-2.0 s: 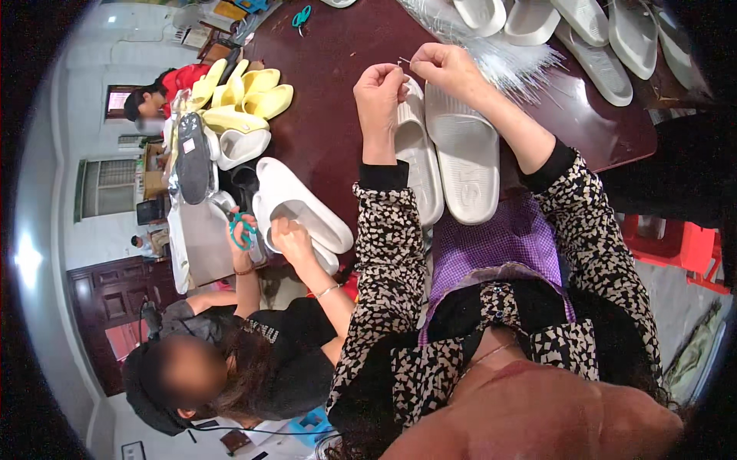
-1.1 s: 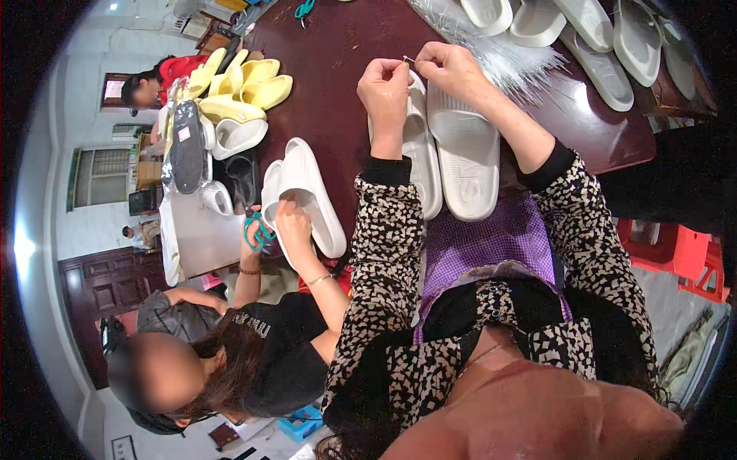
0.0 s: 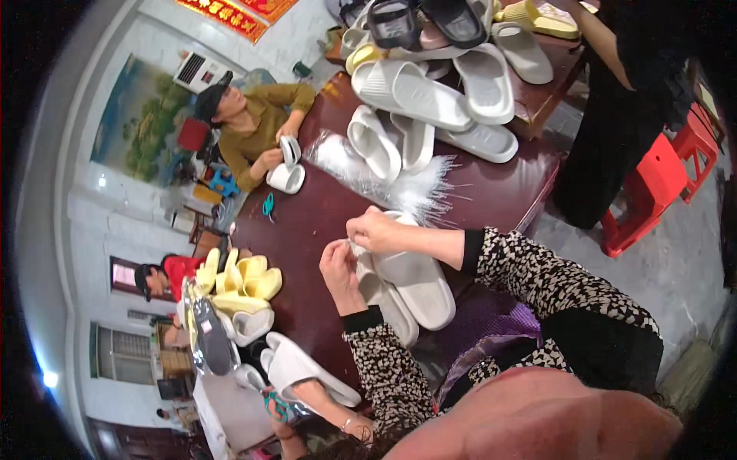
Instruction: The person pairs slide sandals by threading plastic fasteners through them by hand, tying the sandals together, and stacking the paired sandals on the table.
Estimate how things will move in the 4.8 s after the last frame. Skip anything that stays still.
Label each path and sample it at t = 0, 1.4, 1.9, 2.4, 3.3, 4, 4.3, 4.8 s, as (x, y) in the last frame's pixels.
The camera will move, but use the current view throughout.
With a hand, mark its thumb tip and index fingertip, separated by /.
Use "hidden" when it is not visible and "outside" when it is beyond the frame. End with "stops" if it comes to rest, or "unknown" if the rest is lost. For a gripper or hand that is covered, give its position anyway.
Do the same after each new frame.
pair of light gray slide sandals: (401, 282) (401, 282) (382, 290) (387, 286) (444, 147) (455, 111) (454, 103) hidden
left hand: (344, 243)/(344, 241) (312, 273)/(309, 269) (315, 272)/(313, 267) (314, 269)/(314, 266) (314, 272)/(314, 268) (393, 310)/(401, 310) (395, 317)/(403, 316) (387, 301)/(397, 302)
right hand: (356, 238)/(357, 239) (351, 235)/(347, 232) (381, 298)/(374, 291) (376, 284)/(378, 275) (439, 133)/(443, 130) (452, 88)/(449, 84) (446, 80)/(445, 82) (449, 111)/(448, 109)

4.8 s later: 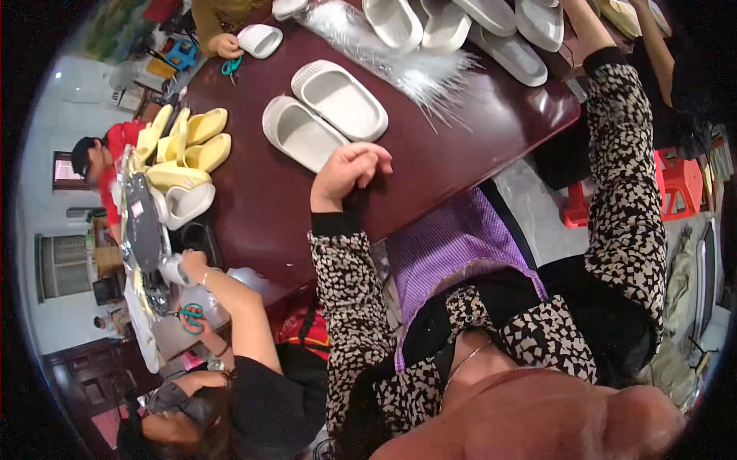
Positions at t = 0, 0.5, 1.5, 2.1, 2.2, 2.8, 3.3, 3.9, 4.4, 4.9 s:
clear plastic fastener: hidden hidden hidden (458, 109) (461, 109) (390, 85) (373, 129) (291, 214) (292, 160) (352, 110)
left hand: (373, 156)/(386, 160) (377, 131)/(390, 135) (374, 130)/(388, 131) (439, 104)/(437, 95) (436, 105)/(433, 97) (393, 107)/(397, 109) (355, 156)/(357, 152) (328, 232)/(333, 229) (312, 182)/(319, 184) (346, 121)/(348, 119)
right hand: outside (461, 93)/(463, 84) (481, 102)/(480, 100) (482, 115)/(478, 117) (491, 117)/(487, 118) (412, 71)/(395, 47) (397, 90)/(381, 58) (402, 80)/(384, 52) (373, 121)/(359, 114) (358, 89)/(357, 103)

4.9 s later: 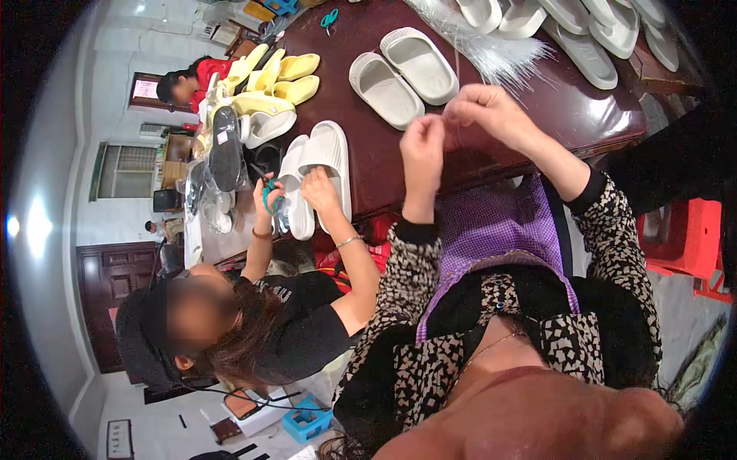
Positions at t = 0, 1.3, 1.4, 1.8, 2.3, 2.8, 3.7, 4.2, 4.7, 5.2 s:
pair of light gray slide sandals: (403, 78) (432, 78) (427, 74) (435, 59) (435, 59) (430, 67) (439, 29) hidden hidden hidden
clear plastic fastener: (446, 117) hidden hidden hidden (351, 53) (364, 62) (366, 65) (377, 63) (392, 68) (406, 70)
left hand: (439, 123)/(441, 120) (423, 78)/(405, 62) (404, 79)/(385, 65) (458, 103)/(458, 97) (366, 67)/(368, 69) (372, 74)/(375, 76) (374, 76)/(377, 77) (382, 73)/(386, 74) (393, 83)/(397, 82) (407, 90)/(410, 91)
right hand: (455, 106)/(451, 115) (482, 94)/(480, 100) (476, 91)/(475, 97) (467, 110)/(472, 109) (456, 100)/(458, 98) (432, 75)/(427, 61) (442, 31)/(444, 25) unknown

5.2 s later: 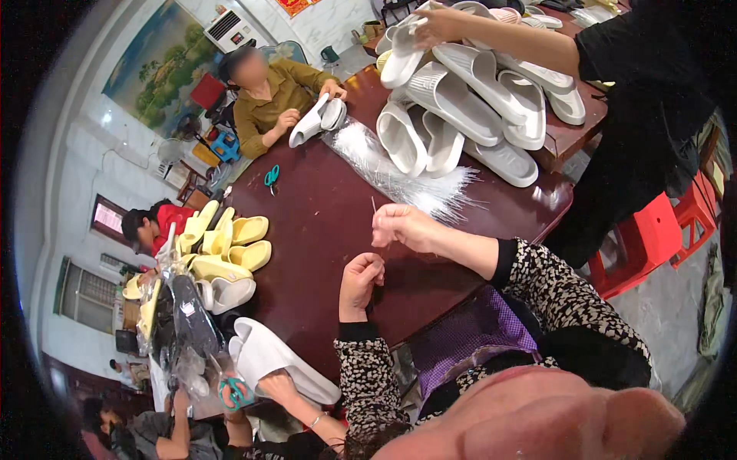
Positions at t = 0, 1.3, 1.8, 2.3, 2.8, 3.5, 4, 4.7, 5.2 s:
pair of light gray slide sandals: (276, 362) (276, 362) (276, 362) (276, 362) (276, 362) (276, 362) (276, 362) (276, 362) (358, 257)
clear plastic fastener: (377, 244) (395, 244) (397, 264) (413, 257) (404, 286) (405, 288) (405, 294) hidden hidden
left hand: (378, 261)/(380, 262) (362, 285)/(370, 287) (362, 287)/(369, 284) (374, 297)/(380, 295) (392, 360)/(394, 359) (372, 344)/(377, 352) (363, 328)/(364, 328) (333, 310)/(335, 317) (336, 257)/(335, 263)
right hand: (378, 220)/(375, 224) (385, 187)/(381, 191) (379, 221)/(369, 217) (384, 204)/(377, 205) (382, 208)/(377, 211) (386, 198)/(385, 201) (387, 195)/(389, 199) (388, 193)/(391, 197) (384, 197)/(381, 200)

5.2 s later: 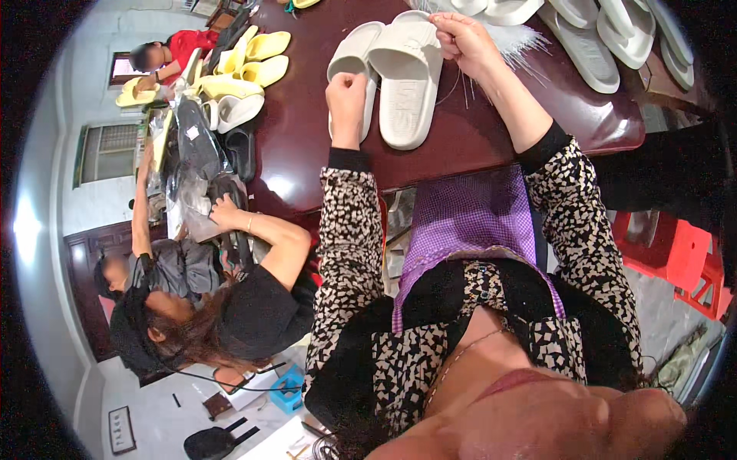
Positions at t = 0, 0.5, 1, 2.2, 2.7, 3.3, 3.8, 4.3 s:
pair of light gray slide sandals: (386, 78) (406, 83) (405, 82) (450, 80) outside hidden hidden hidden
left hand: (363, 74)/(361, 81) (379, 71)/(380, 76) (297, 83)/(306, 90) (334, 81)/(340, 92) (343, 89)/(348, 100) (367, 86)/(371, 94) (361, 90)/(368, 95) (371, 87)/(375, 93)
right hand: (439, 20)/(434, 21) (432, 20)/(428, 22) (434, 27)/(426, 30) (439, 78)/(443, 74) outside (427, 81)/(417, 65) (406, 118)/(394, 121) (438, 43)/(427, 53)

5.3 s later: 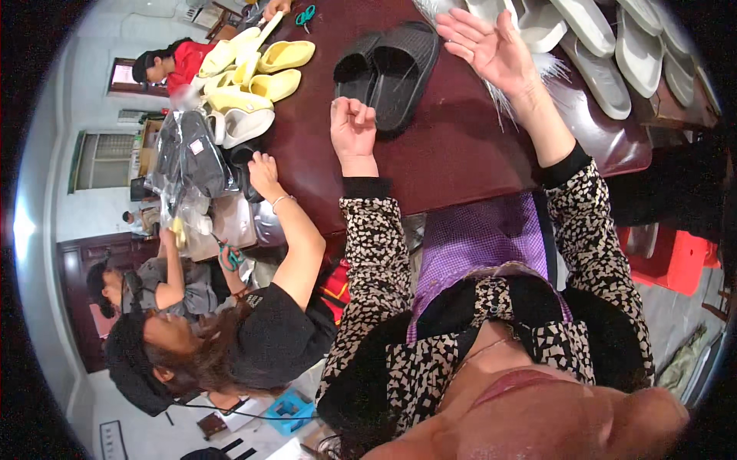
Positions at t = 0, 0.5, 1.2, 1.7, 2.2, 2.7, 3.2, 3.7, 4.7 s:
pair of black slide sandals: (386, 75) (386, 75) (404, 89) (409, 94) stops
clear plastic fastener: hidden (428, 29) (421, 31) (413, 30) (439, 71) (446, 93) (459, 107) (455, 114) (425, 79)
left hand: (339, 99)/(345, 104) (357, 84)/(359, 86) (391, 73)/(376, 82) (393, 89)/(370, 86) (438, 105)/(437, 101) (443, 119)/(442, 117) (454, 132)/(451, 133) (447, 143)/(443, 141) (414, 96)/(408, 102)
right hand: (499, 7)/(450, 8) (445, 54)/(430, 53) (437, 58)/(426, 57) (438, 53)/(427, 53) (440, 49)/(430, 49) (439, 62)/(429, 62) (452, 76)/(444, 81) (451, 76)/(442, 80) (439, 70)/(424, 64)

